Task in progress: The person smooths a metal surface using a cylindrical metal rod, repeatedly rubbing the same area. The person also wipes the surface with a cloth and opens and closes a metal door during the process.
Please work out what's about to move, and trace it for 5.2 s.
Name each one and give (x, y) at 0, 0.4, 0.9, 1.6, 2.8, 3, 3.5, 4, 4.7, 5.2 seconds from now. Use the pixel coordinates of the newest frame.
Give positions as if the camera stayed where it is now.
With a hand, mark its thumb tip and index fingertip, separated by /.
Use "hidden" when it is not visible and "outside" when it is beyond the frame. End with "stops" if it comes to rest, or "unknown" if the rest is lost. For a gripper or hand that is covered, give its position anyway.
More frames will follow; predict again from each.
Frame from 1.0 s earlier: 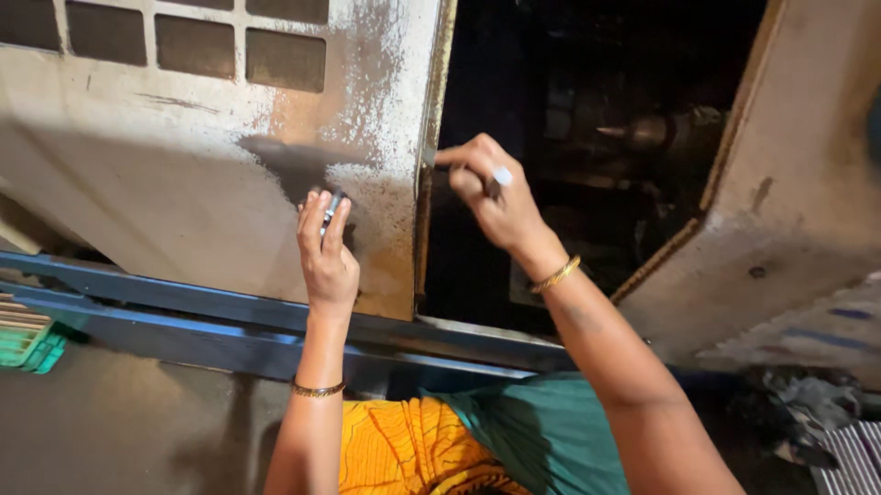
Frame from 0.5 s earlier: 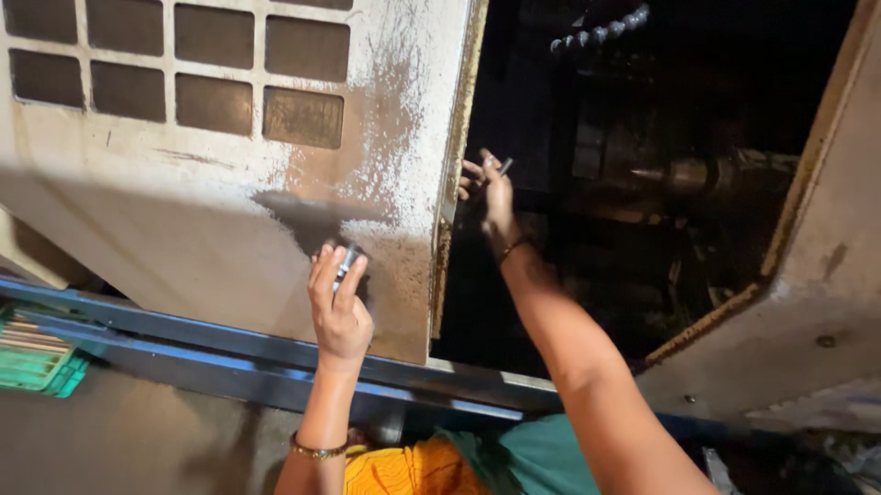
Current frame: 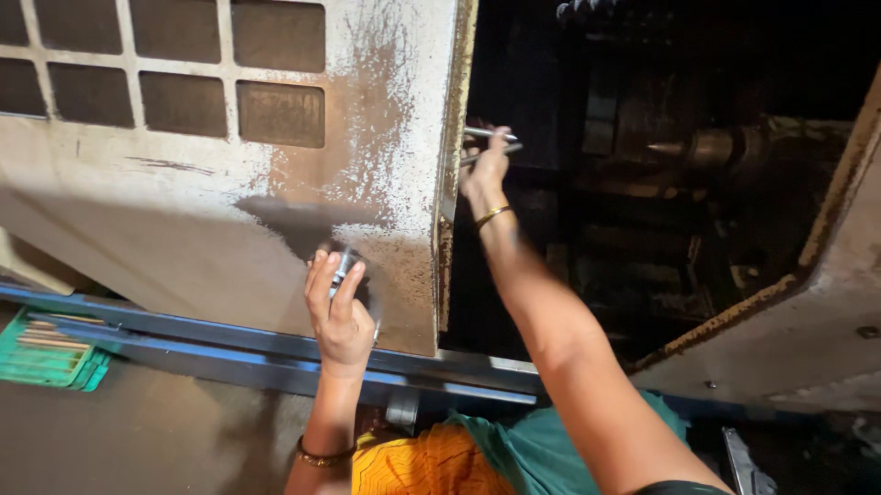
sliding metal machine door with windows: (227, 197) (227, 197) (220, 197) (231, 204) (232, 197) (232, 187) (235, 201) (254, 199) (409, 210) (578, 223)
cylindrical metal rod: (491, 154) (469, 153) hidden hidden (460, 143) (460, 143) (460, 143) (460, 143) hidden hidden
cylindrical metal rod: (489, 133) (494, 135) (475, 131) hidden (453, 170) (454, 211) (687, 195) hidden hidden (842, 300)
left hand: (343, 288)/(360, 266) (343, 290)/(362, 269) (344, 289)/(362, 272) (350, 285)/(366, 267) (344, 282)/(359, 264) (343, 277)/(359, 256) (346, 276)/(359, 248) (350, 290)/(367, 254) (513, 307)/(544, 282) (694, 336)/(709, 319)
right hand: (508, 128)/(485, 125) (519, 120)/(480, 128) (471, 123)/(460, 139) (455, 151)/(469, 138) (440, 178)/(467, 160) (447, 221)/(466, 215) (666, 221)/(660, 206) unknown

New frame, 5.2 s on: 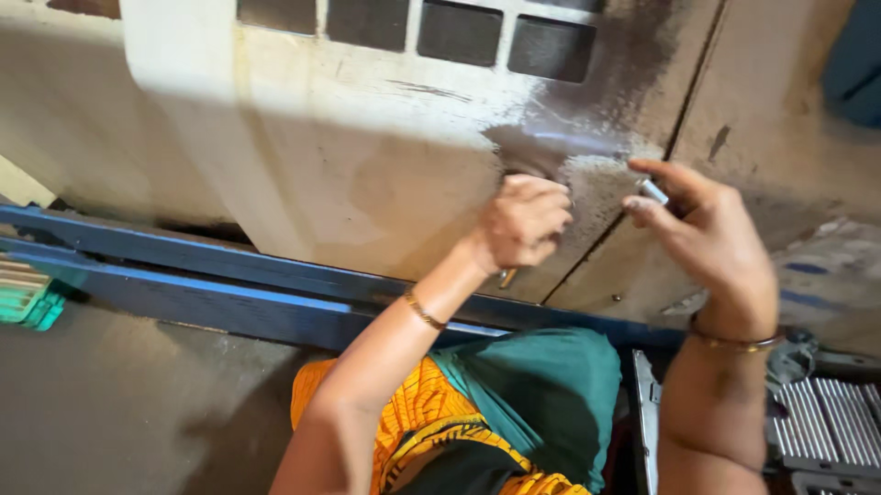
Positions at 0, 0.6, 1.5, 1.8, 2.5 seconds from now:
sliding metal machine door with windows: (461, 131) (455, 129) (447, 127) (437, 129) (414, 130)
cylindrical metal rod: (652, 191) (577, 205) (590, 235) (595, 246) (550, 257)
left hand: (554, 236)/(564, 219) (556, 235)/(556, 236) (556, 235)/(552, 236) (552, 241)/(561, 236) (556, 261)/(540, 239)
right hand: (629, 208)/(631, 171) (562, 206)/(554, 209) (690, 257)/(700, 221) (596, 277)/(596, 254) (543, 265)/(546, 255)

